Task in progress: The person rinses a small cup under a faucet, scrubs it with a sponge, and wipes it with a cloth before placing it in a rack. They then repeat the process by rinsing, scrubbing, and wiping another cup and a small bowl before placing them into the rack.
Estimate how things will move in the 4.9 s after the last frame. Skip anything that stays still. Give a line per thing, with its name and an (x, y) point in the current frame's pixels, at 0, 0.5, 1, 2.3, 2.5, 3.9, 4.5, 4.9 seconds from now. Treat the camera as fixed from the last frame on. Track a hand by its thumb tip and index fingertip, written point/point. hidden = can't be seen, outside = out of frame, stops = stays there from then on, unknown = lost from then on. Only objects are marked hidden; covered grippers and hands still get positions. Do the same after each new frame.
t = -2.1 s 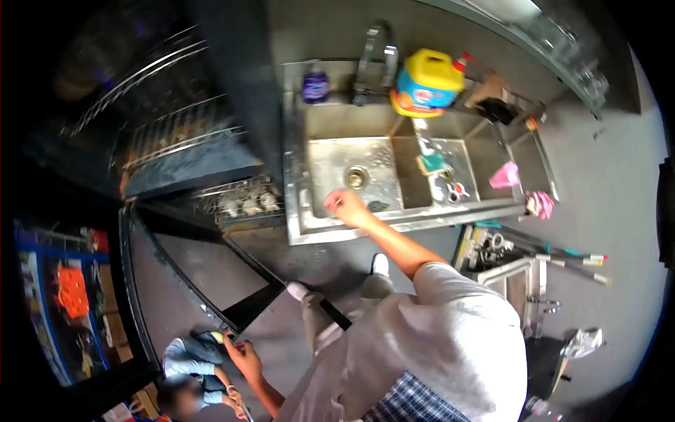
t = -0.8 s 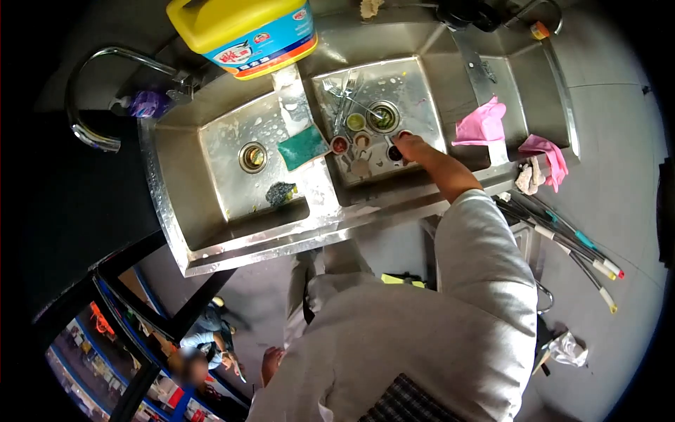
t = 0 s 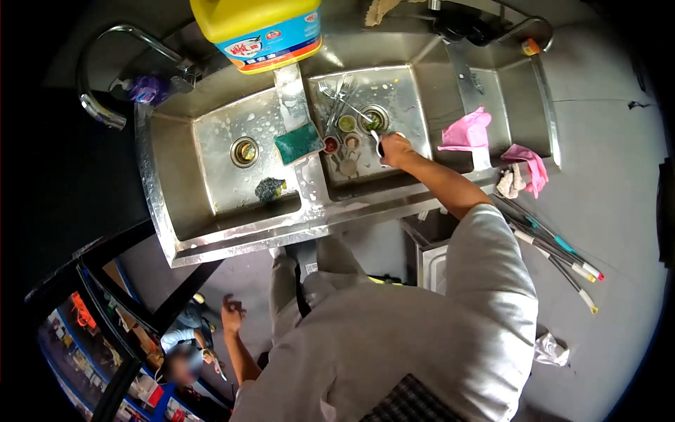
small white handled cup (dark sauce): (383, 149) (243, 245) (83, 356) (116, 240) (120, 238) (132, 212) (139, 215) (162, 186)
left hand: (237, 304)/(232, 296) (193, 207)/(245, 230) (63, 338)/(104, 341) (102, 234)/(121, 222) (106, 229)/(129, 223) (122, 207)/(136, 195) (131, 208)/(140, 197) (153, 181)/(161, 175)
right hand: (384, 161)/(386, 144) (268, 266)/(218, 231) (81, 334)/(69, 337) (117, 242)/(108, 225) (119, 243)/(111, 225) (137, 210)/(131, 202) (138, 203)/(135, 201) (169, 81)/(167, 81)

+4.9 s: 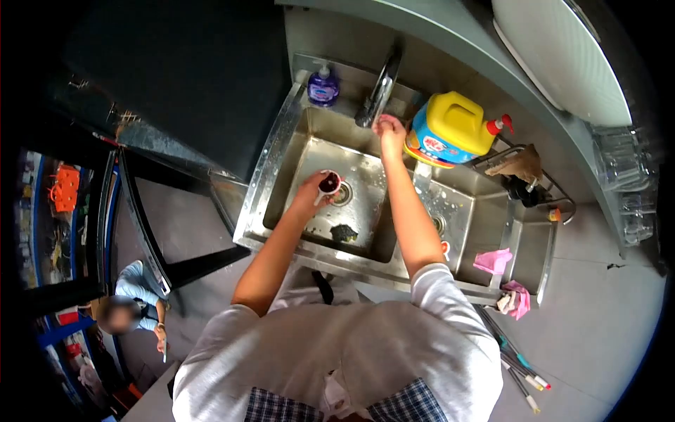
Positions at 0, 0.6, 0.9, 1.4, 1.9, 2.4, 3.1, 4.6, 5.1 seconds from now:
small white handled cup (dark sauce): (329, 184) (346, 161) (344, 174) (339, 180) (341, 181) (345, 177) stops
left hand: (324, 174)/(334, 175) (341, 149)/(354, 157) (339, 162)/(350, 169) (334, 168)/(344, 172) (340, 171)/(343, 169) (345, 176)/(344, 171) (349, 183)/(353, 179) (348, 183)/(351, 176) (350, 179)/(353, 171)
right hand: (383, 120)/(380, 116) (375, 108)/(369, 106) (360, 157)/(357, 157) (350, 166)/(350, 168) (350, 169)/(350, 170) (352, 179)/(356, 172) (353, 179)/(357, 176) (352, 181)/(355, 180) (408, 219)/(413, 199)

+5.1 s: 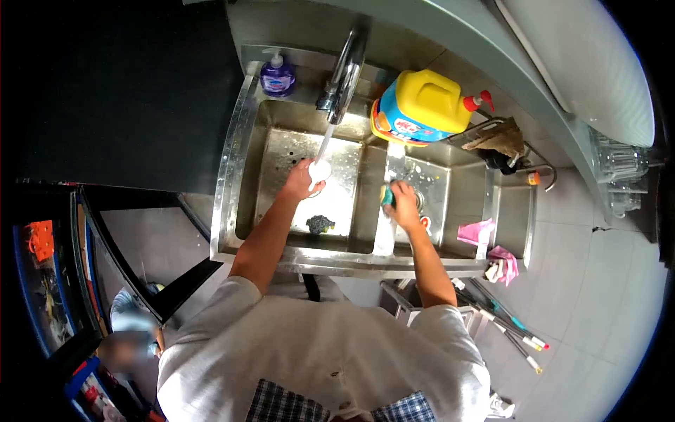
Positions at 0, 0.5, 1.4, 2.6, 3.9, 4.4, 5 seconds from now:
small white handled cup (dark sauce): (319, 170) (300, 185) (319, 184) (330, 184) (352, 187) (326, 182) (319, 168)
green and yellow sponge: (388, 196) (344, 174) (327, 195) (340, 181) (353, 187) (414, 187) (397, 204)
left hand: (319, 172)/(321, 161) (299, 175)/(305, 175) (315, 174)/(319, 174) (335, 169)/(348, 174) (351, 190)/(346, 181) (331, 178)/(332, 172) (318, 163)/(320, 162)
right hand: (386, 207)/(389, 186) (337, 176)/(351, 163) (323, 190)/(326, 184) (342, 204)/(343, 185) (352, 176)/(346, 171) (415, 188)/(414, 181) (326, 159)/(329, 151)

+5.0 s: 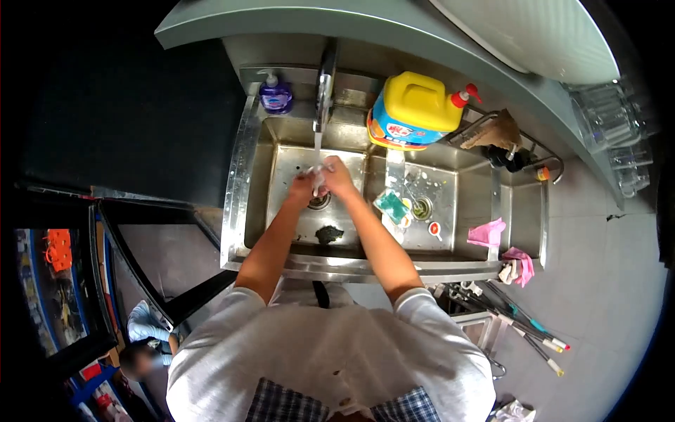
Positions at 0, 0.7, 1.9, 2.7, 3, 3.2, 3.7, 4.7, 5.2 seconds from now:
small white handled cup (dark sauce): (319, 177) (310, 178) (319, 177) (317, 172) (320, 168) (315, 170) (313, 165) (311, 186) (271, 209)
left hand: (317, 173)/(320, 172) (314, 178)/(318, 172) (319, 177)/(323, 169) (317, 178)/(323, 169) (321, 172)/(322, 162) (319, 168)/(317, 163) (311, 153)/(311, 160) (317, 180)/(303, 179) (283, 208)/(270, 200)
right hand: (324, 168)/(326, 161) (323, 146)/(323, 142) (337, 155)/(334, 155) (320, 181)/(318, 189) (327, 175)/(325, 183) (324, 177)/(328, 188) (319, 170)/(320, 175) (330, 116)/(332, 118) (291, 207)/(290, 225)

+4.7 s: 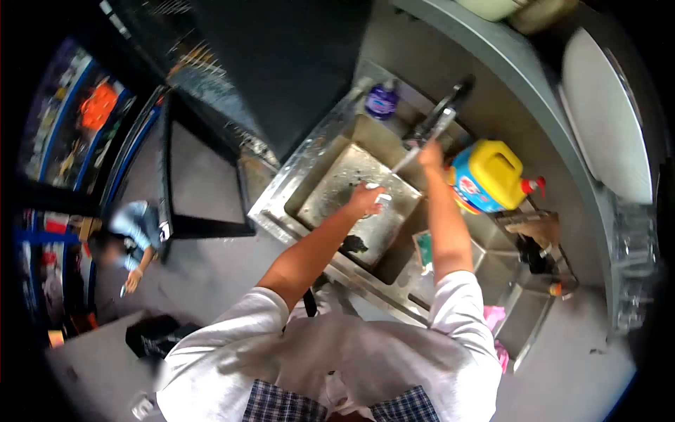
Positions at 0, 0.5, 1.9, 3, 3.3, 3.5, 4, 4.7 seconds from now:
small white handled cup (dark sauce): (374, 192) (336, 189) (388, 231) hidden hidden hidden hidden hidden
small black-framed glass cabinet door: (204, 177) (204, 177) (204, 177) (172, 163) (171, 166) (173, 167) (178, 171) (202, 185)
left hand: (384, 189)/(369, 183) (347, 195)/(340, 181) (203, 283)/(202, 282) (141, 237)/(141, 231) (134, 224)/(136, 221) (134, 222)/(136, 220) (137, 228)/(138, 225) (178, 231)/(165, 225)
right hand: (420, 144)/(419, 146) (355, 197)/(345, 211) (393, 225)/(397, 236) (267, 120)/(263, 125) (271, 116)/(265, 121) (271, 114)/(266, 117) (259, 121)/(257, 124) (441, 281)/(440, 281)

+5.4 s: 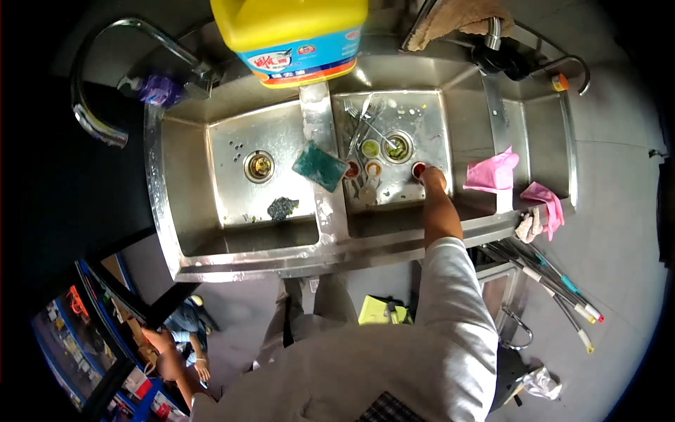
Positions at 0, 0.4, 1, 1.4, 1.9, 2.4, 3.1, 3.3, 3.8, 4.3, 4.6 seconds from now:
small white handled cup (red sauce): (420, 171) (412, 163) (159, 219) (153, 181) (88, 278) (89, 383) (143, 182) (171, 151) (205, 115) (191, 164) (198, 174)
small black-framed glass cabinet door: (142, 274) (137, 275) (128, 280) stops
left hand: (159, 324)/(144, 322) (155, 325)/(144, 320) (173, 182)/(193, 173) (163, 156)/(181, 151) (108, 231)/(116, 236) (69, 340)/(84, 369) (157, 163)/(166, 158) (179, 135)/(195, 131) (209, 105)/(221, 98) (212, 154)/(213, 147) (217, 163)/(213, 155)
right hand: (423, 175)/(429, 172) (412, 174)/(417, 177) (199, 220)/(207, 216) (164, 95)/(178, 89) (197, 105)/(203, 88) (223, 139)/(230, 122) (182, 100)/(185, 87) (192, 91)/(195, 86) (187, 94)/(184, 96) (196, 106)/(198, 90) (221, 158)/(228, 154)

